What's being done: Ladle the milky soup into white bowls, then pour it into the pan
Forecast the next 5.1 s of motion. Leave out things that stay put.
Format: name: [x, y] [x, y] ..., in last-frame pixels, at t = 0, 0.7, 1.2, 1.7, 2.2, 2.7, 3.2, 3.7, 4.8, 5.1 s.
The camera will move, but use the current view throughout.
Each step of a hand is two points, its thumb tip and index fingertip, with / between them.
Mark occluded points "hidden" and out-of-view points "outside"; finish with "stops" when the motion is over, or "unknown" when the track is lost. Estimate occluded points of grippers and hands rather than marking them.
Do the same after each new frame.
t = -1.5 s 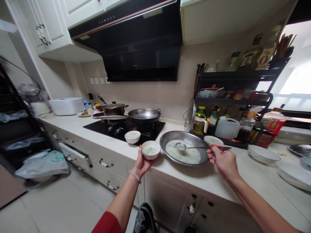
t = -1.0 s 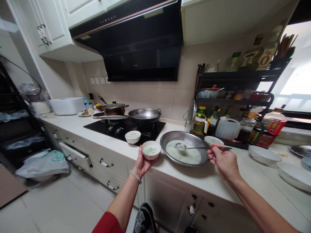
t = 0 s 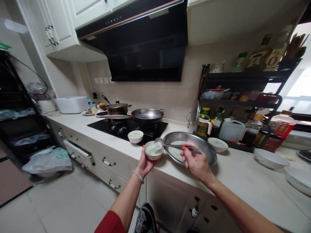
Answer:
metal ladle: [173, 146] [199, 149] [201, 155] [202, 153] [202, 153] [195, 144] [173, 144] [191, 145] [202, 152] [203, 152]
right hand: [184, 148]/[181, 146] [210, 148]/[209, 148] [211, 152]/[211, 153] [215, 149]/[215, 150] [213, 149]/[214, 150] [208, 140]/[208, 142] [185, 146]/[182, 144] [203, 147]/[201, 146] [214, 149]/[214, 151] [215, 149]/[215, 150]

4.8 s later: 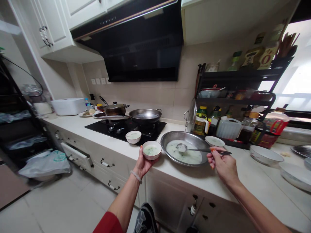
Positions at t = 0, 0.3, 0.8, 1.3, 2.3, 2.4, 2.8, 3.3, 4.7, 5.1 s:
metal ladle: [199, 150] [200, 150] [199, 150] [199, 150] [199, 149] [199, 149] [196, 147] [178, 141] [195, 150] [193, 150]
right hand: [210, 147]/[211, 149] [211, 147]/[212, 148] [211, 147]/[211, 148] [211, 147]/[212, 148] [212, 146]/[212, 147] [211, 146]/[211, 147] [208, 143]/[209, 144] [190, 137]/[191, 138] [201, 150]/[201, 149] [201, 147]/[202, 148]

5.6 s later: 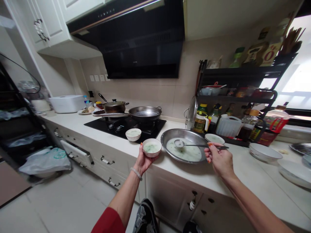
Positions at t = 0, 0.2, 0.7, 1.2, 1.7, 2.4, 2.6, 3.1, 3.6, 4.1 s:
metal ladle: [196, 146] [196, 145] [195, 146] [183, 139] [167, 145] [193, 144] [191, 146] [194, 146] stops
right hand: [207, 142]/[209, 143] [207, 142]/[209, 143] [206, 142]/[208, 143] [196, 135]/[197, 137] [177, 151]/[173, 148] [201, 140]/[202, 142] [195, 144]/[195, 144] [201, 141]/[203, 143] [204, 142]/[207, 143] [204, 141]/[207, 143]

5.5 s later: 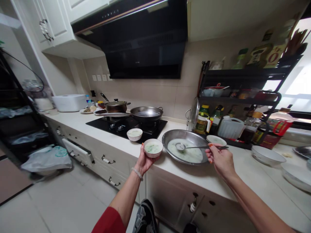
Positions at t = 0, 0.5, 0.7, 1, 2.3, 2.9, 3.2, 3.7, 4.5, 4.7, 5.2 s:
metal ladle: [197, 147] [196, 146] [195, 145] [191, 140] [200, 149] [201, 150] [201, 151] [201, 152] [202, 153] stops
right hand: [207, 143]/[209, 144] [206, 142]/[208, 143] [205, 141]/[207, 143] [202, 135]/[204, 137] [207, 147]/[207, 148] [212, 147]/[213, 148] [210, 148]/[211, 149] [210, 148]/[212, 149] [210, 149]/[212, 150] stops

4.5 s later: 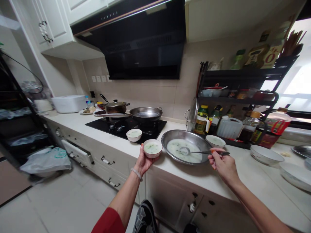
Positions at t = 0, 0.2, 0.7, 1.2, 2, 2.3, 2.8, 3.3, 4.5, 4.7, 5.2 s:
metal ladle: [201, 153] [201, 152] [203, 152] [203, 153] [208, 153] [211, 153] [208, 148] [201, 148] [199, 148] [200, 151] [208, 153]
right hand: [209, 148]/[211, 150] [210, 148]/[212, 150] [211, 148]/[213, 150] [212, 149]/[214, 151] [216, 150]/[219, 151] [220, 150]/[223, 151] [218, 145]/[222, 145] [211, 143]/[214, 144] [209, 144]/[212, 145] [209, 146]/[212, 148] [218, 150]/[220, 150]

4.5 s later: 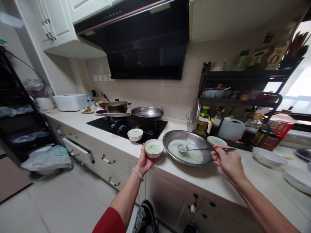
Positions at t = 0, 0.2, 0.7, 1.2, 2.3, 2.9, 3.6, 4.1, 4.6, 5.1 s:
metal ladle: [201, 150] [202, 152] [210, 154] [216, 153] [188, 136] [173, 145] [205, 153] [208, 152] stops
right hand: [211, 145]/[214, 147] [211, 148]/[214, 149] [220, 151]/[222, 152] [226, 151]/[229, 151] [199, 131]/[202, 133] [185, 151]/[181, 148] [214, 154]/[213, 153] [219, 149]/[221, 151] [219, 148]/[221, 149] [218, 147]/[219, 148]

